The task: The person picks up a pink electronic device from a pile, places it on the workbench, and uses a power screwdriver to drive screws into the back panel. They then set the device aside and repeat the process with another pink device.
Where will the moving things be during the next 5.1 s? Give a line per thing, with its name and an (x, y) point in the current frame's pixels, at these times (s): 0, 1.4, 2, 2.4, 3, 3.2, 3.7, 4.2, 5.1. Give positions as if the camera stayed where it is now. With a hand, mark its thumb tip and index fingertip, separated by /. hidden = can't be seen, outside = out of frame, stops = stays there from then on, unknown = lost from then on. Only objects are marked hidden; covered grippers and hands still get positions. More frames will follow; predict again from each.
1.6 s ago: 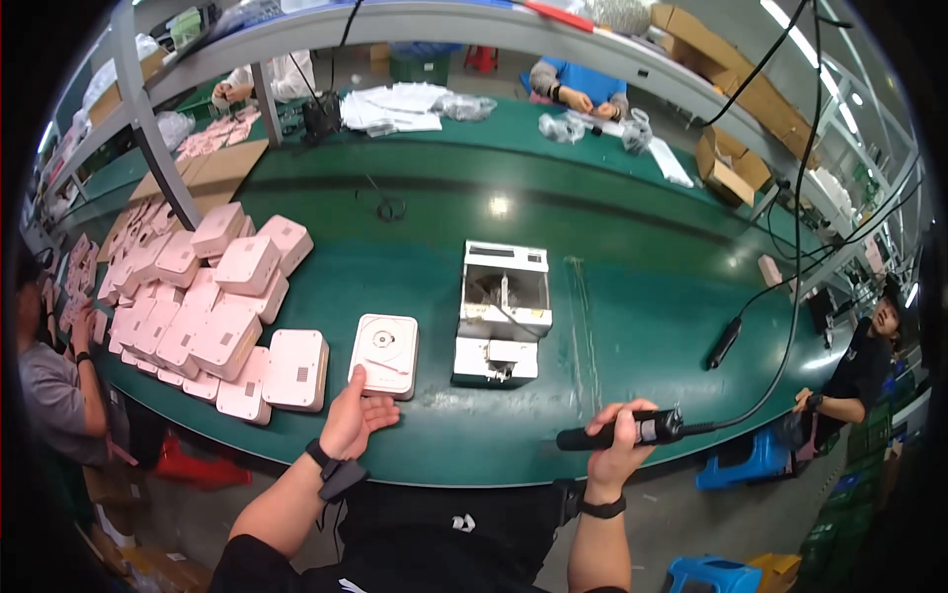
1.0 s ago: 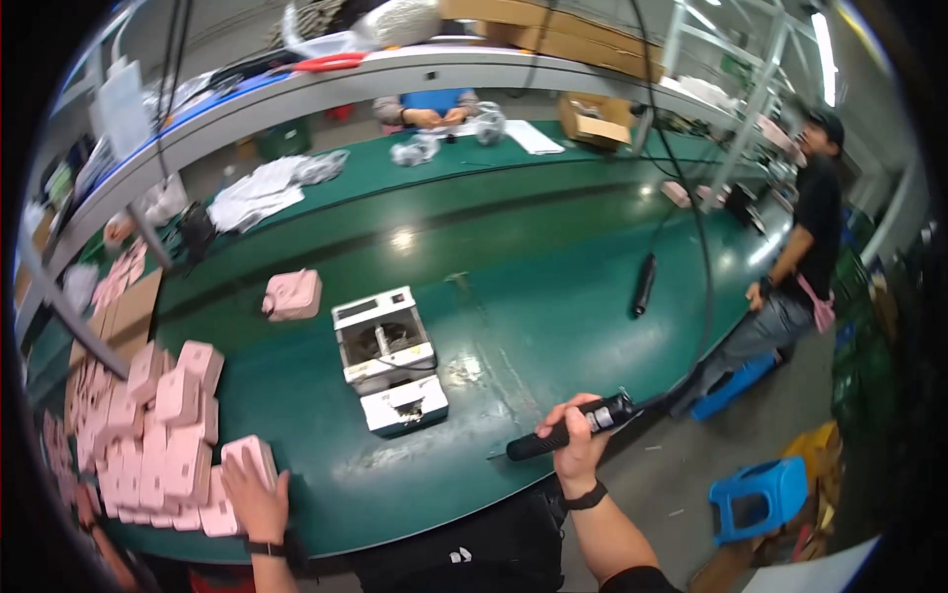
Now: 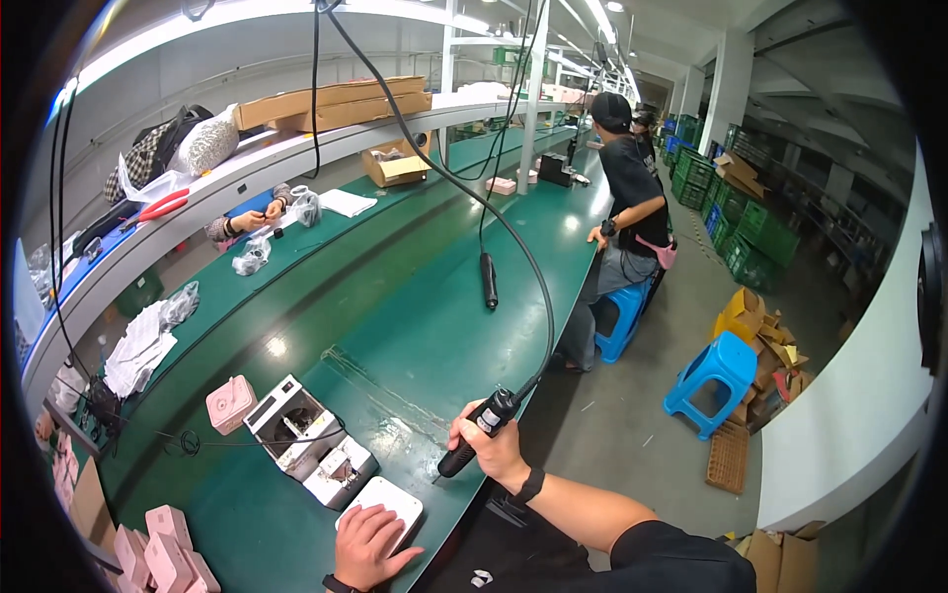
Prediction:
black power screwdriver: (478, 431) (346, 408) (355, 425) (371, 428) (340, 417) (319, 413) (333, 445) (328, 443) (296, 489)
left hand: (423, 552)/(402, 527) (393, 556)/(368, 513) stops
right hand: (462, 423)/(463, 419) (333, 377)/(330, 381) (338, 406)/(338, 402) (352, 419)/(356, 417) (318, 404)/(323, 407) (301, 398)/(304, 399) (316, 431)/(317, 427) (308, 435)/(310, 432) (283, 488)/(284, 474)

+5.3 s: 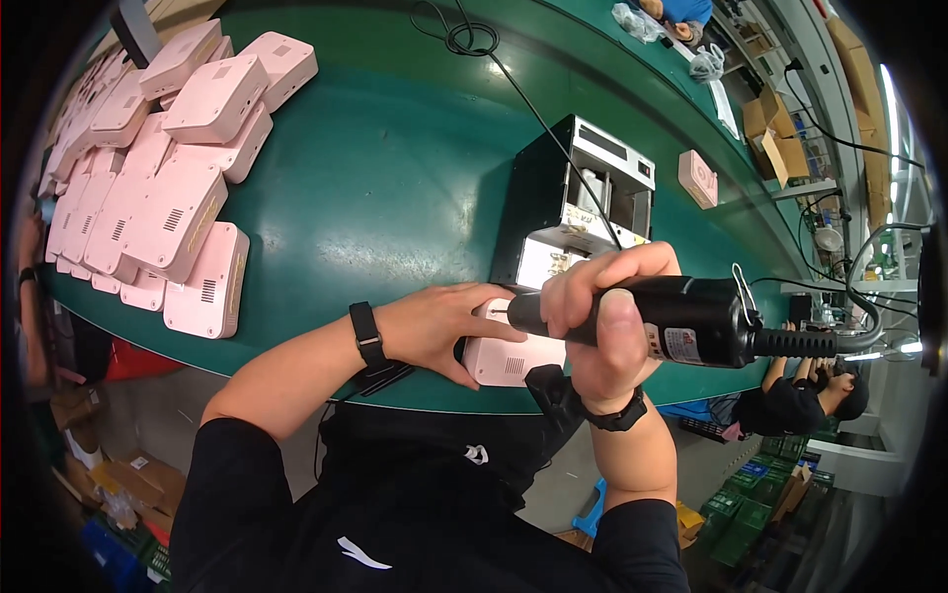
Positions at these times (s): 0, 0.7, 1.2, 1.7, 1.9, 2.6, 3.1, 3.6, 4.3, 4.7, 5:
black power screwdriver: (630, 317) (718, 313) (698, 374) (670, 411) (669, 410) (706, 301) (665, 422) (632, 431) (699, 307) (624, 445) (558, 442)
pink electronic device: (515, 344) (535, 351) (545, 352) (559, 355) (556, 357) (545, 363) (527, 347) (526, 341) (526, 355) (508, 346) (499, 342)
right hand: (608, 301)/(611, 271) (738, 282)/(728, 263) (714, 352)/(704, 333) (675, 398)/(673, 378) (676, 406)/(673, 385) (728, 272)/(711, 252) (697, 428)/(680, 387) (637, 451)/(639, 408) (730, 282)/(711, 259) (645, 500)/(654, 416) (552, 496)/(570, 418)

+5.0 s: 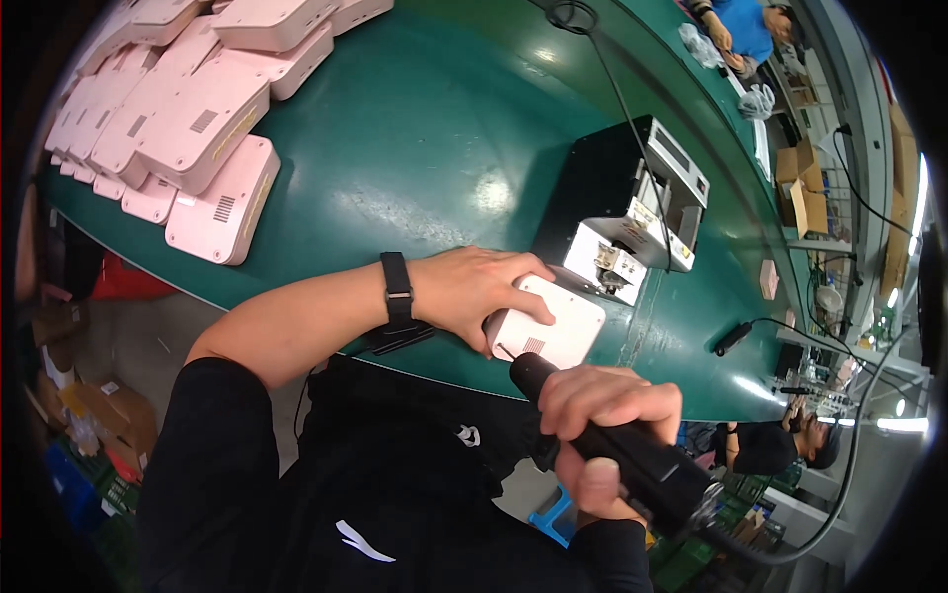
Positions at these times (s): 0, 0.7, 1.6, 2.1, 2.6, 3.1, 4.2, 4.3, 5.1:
black power screwdriver: (612, 436) (586, 456) (660, 423) (645, 443) (659, 423) (657, 420) (673, 405) (679, 406) (733, 338)
pink electronic device: (550, 323) (550, 326) (526, 159) (732, 162) stops
pink electronic device: (224, 202) (224, 202) (224, 202) (224, 202) (260, 205) (444, 275) (509, 322) (518, 333) (545, 327)
pink electronic device: (206, 120) (206, 120) (206, 120) (206, 120) (206, 120) (232, 184) (231, 169) stops
left hand: (492, 348)/(548, 319) (493, 346)/(549, 321) (420, 137)/(452, 155) (380, 232)/(381, 178) (274, 279)/(278, 241) (292, 232)/(254, 177) (446, 350)/(488, 290) (456, 354)/(505, 298) (484, 355)/(547, 312)
right hand: (604, 492)/(622, 413) (557, 459)/(584, 414) (680, 407)/(675, 403) (661, 430)/(664, 422) (669, 403)/(675, 396) (671, 403)/(675, 397) (686, 391)/(688, 385) (693, 389)/(694, 382) (761, 310)/(744, 300)

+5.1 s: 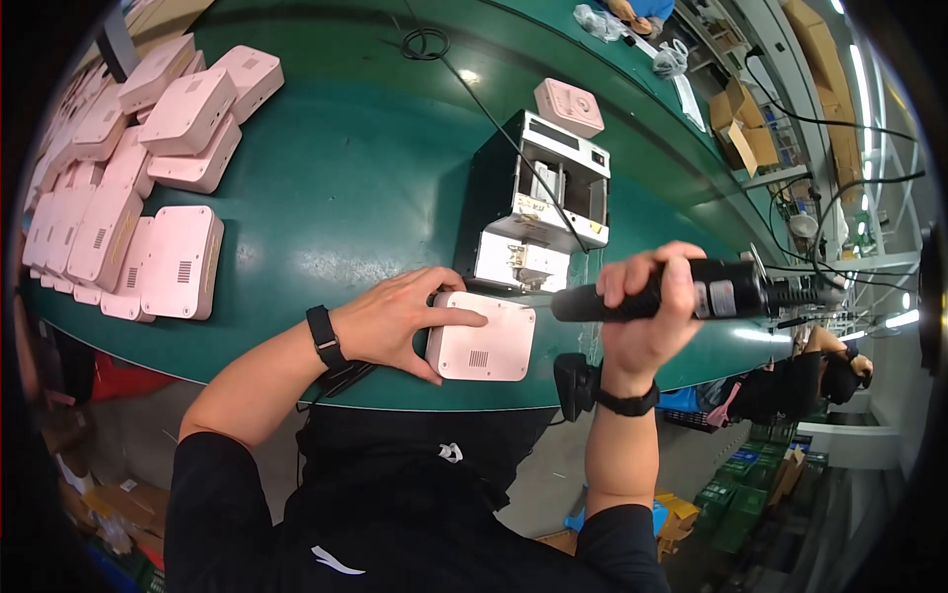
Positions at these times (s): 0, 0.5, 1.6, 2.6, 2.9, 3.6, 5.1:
black power screwdriver: (659, 295) (654, 325) (658, 289) (632, 304) (659, 277) (574, 305) (663, 367)
right hand: (680, 258)/(661, 254) (667, 303)/(654, 291) (686, 255)/(665, 242) (652, 276)/(637, 267) (691, 247)/(676, 234) (599, 304)/(583, 264) (699, 348)/(678, 327)

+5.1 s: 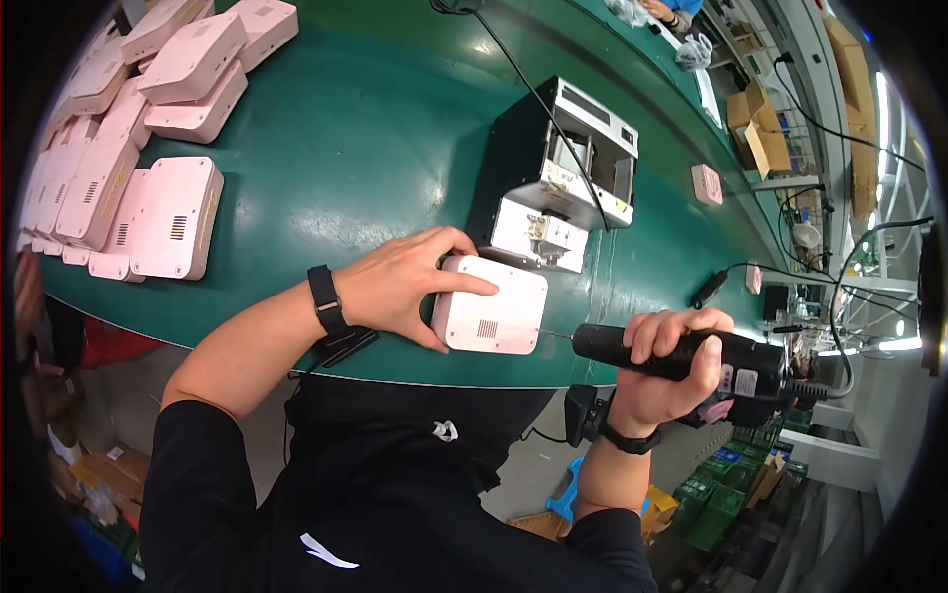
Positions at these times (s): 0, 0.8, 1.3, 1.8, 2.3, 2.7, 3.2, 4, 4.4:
black power screwdriver: (680, 357) (654, 361) (687, 272) (649, 397) (610, 402) (691, 338) (660, 365) (554, 403) (587, 378)
pink electronic device: (492, 305) (494, 303) (484, 308) (484, 301) (484, 301) (489, 312) (474, 309) (459, 304) (485, 304)
right hand: (718, 342)/(698, 318) (675, 349)/(662, 328) (722, 244)/(695, 224) (684, 415)/(672, 368) (619, 426)/(622, 379) (736, 331)/(711, 298) (731, 362)/(692, 323) (557, 464)/(572, 381) (570, 391)/(574, 330)

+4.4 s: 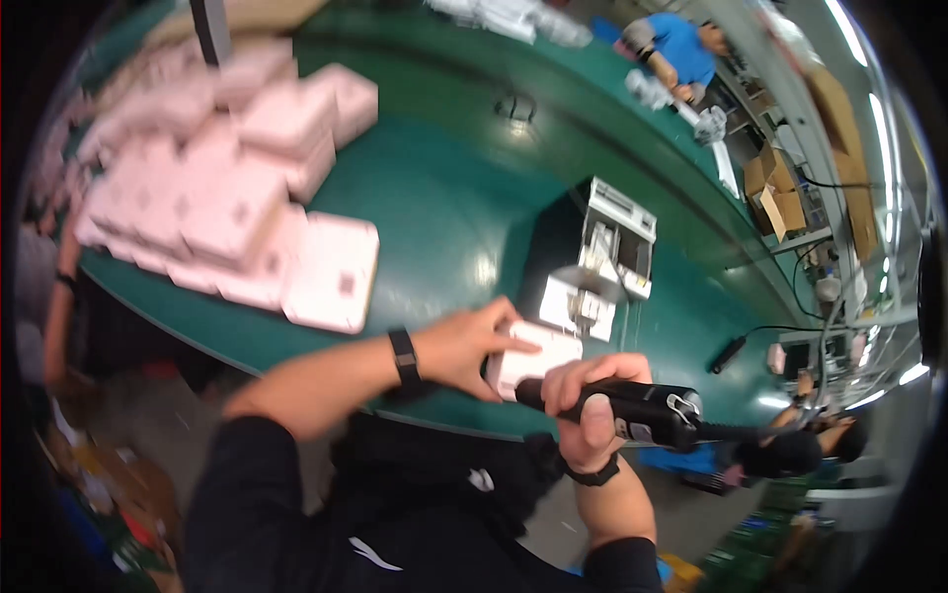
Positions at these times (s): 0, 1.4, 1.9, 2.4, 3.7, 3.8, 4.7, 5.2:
black power screwdriver: (609, 406) (667, 439) (678, 416) (695, 383) (667, 355) (668, 347) (694, 339) (687, 336)
pink electronic device: (535, 360) (539, 99) stops
pink electronic device: (332, 271) (339, 271) (514, 397) (521, 384) (522, 363) stops
left hand: (501, 396)/(538, 349) (380, 286)/(368, 241) (496, 427)/(533, 419) (476, 410)/(521, 372) (483, 393)/(524, 349) stops
right hand: (596, 412)/(600, 375) (679, 423)/(683, 422) (698, 397)/(701, 388) (718, 360)/(715, 356) (683, 330)/(676, 328) (683, 325)/(677, 323) (729, 311)/(716, 304) (718, 308)/(704, 303)

